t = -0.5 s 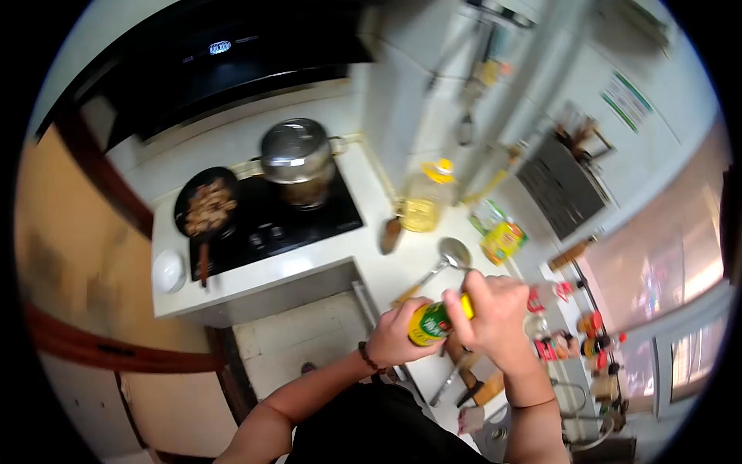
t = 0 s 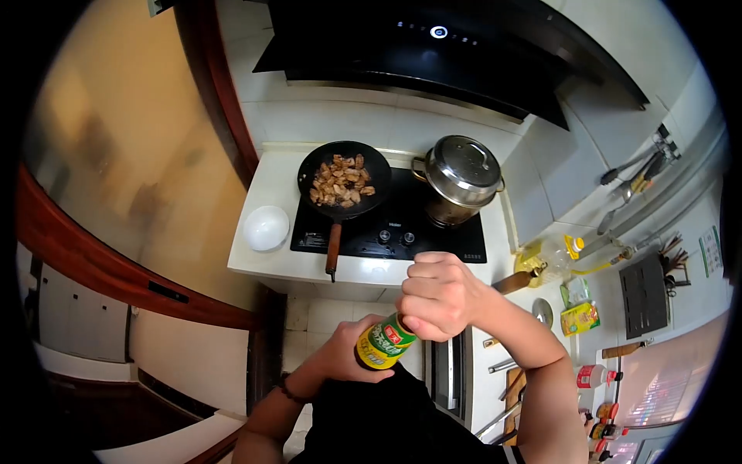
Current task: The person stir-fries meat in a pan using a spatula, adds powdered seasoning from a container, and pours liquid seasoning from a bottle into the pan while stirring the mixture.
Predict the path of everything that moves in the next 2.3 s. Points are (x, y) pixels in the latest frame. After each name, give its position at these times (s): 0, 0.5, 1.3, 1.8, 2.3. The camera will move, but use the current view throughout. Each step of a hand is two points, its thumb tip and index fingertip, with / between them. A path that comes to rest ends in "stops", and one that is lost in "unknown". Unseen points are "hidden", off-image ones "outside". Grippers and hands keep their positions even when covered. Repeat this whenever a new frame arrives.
sauce bottle with green and yellow label: (386, 341) (333, 265) (445, 298) (525, 352) (530, 316)
small yellow bottle cap: (483, 313) (404, 270) (409, 273) stops
dark metal spatula: (516, 405) (516, 405) (516, 405) (521, 400) (554, 368)
left hand: (392, 367)/(391, 323) (348, 289)/(339, 257) (440, 322)/(450, 295) (518, 369)/(530, 347) (524, 335)/(533, 309)
right hand: (407, 312)/(418, 302) (409, 252)/(402, 265) (498, 352)/(501, 356) (506, 416)/(510, 419) (541, 396)/(536, 392)

